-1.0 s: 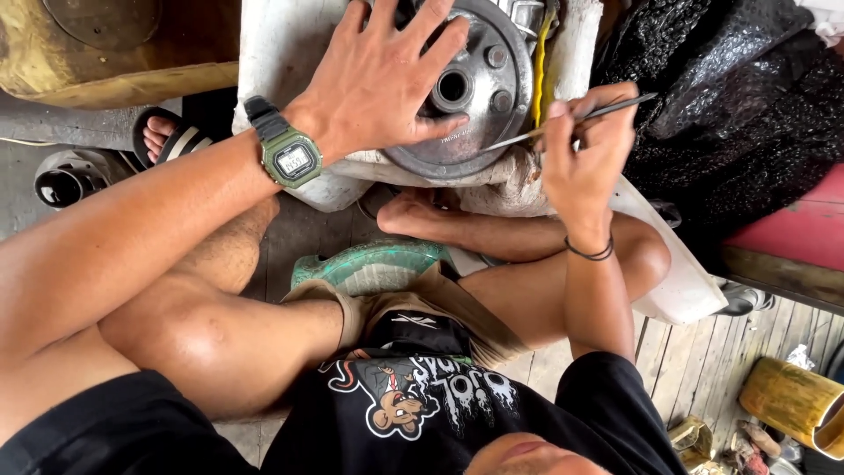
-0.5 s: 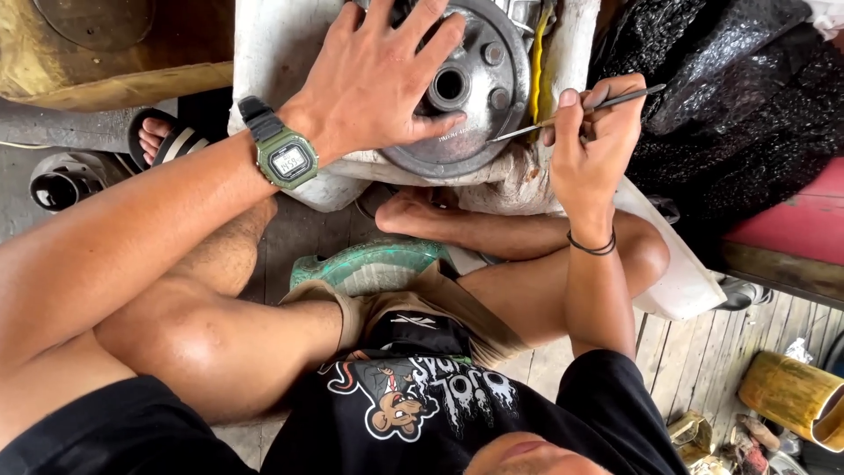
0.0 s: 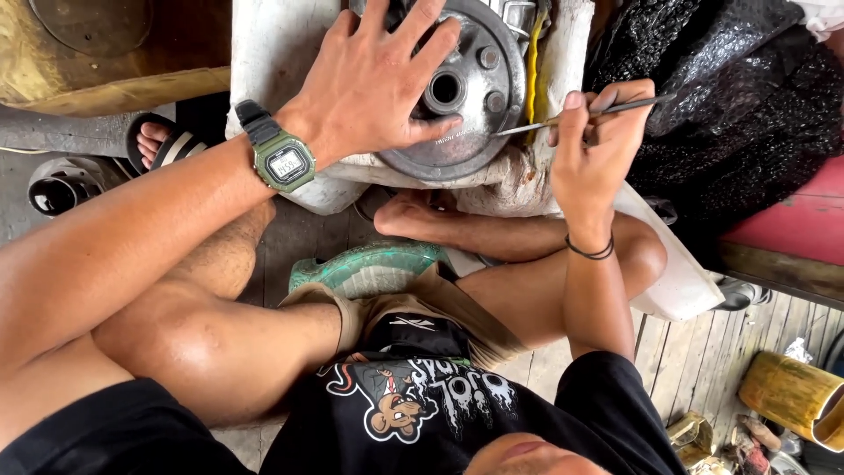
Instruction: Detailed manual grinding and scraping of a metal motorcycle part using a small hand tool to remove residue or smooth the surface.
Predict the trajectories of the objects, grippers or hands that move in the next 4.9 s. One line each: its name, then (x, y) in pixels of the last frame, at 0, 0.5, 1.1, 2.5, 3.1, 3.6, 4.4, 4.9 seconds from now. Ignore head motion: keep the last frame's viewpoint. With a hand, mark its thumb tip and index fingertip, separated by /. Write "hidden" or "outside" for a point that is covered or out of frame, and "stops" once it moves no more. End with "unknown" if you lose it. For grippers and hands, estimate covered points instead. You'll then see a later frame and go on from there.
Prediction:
thin metal scraping tool: (582, 115) (557, 126) (528, 139) (544, 136) (554, 130) (558, 132) (520, 163) (573, 129)
right hand: (569, 98)/(592, 103) (543, 105)/(567, 113) (492, 137)/(516, 142) (523, 124)/(539, 130) (534, 116)/(554, 119) (530, 122)/(554, 124) (480, 146)/(499, 149) (508, 125)/(530, 128)

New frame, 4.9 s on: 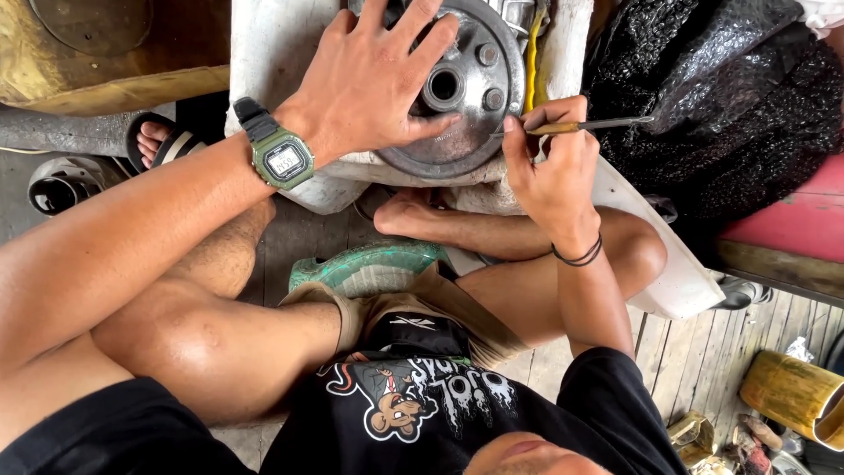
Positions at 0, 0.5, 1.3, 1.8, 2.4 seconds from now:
thin metal scraping tool: (570, 127) (534, 147) (546, 137) (564, 136) (574, 128)
right hand: (505, 123)/(526, 126) (486, 138)/(503, 141) (489, 138)/(509, 138) (496, 134)/(516, 134) (512, 127)/(522, 131)

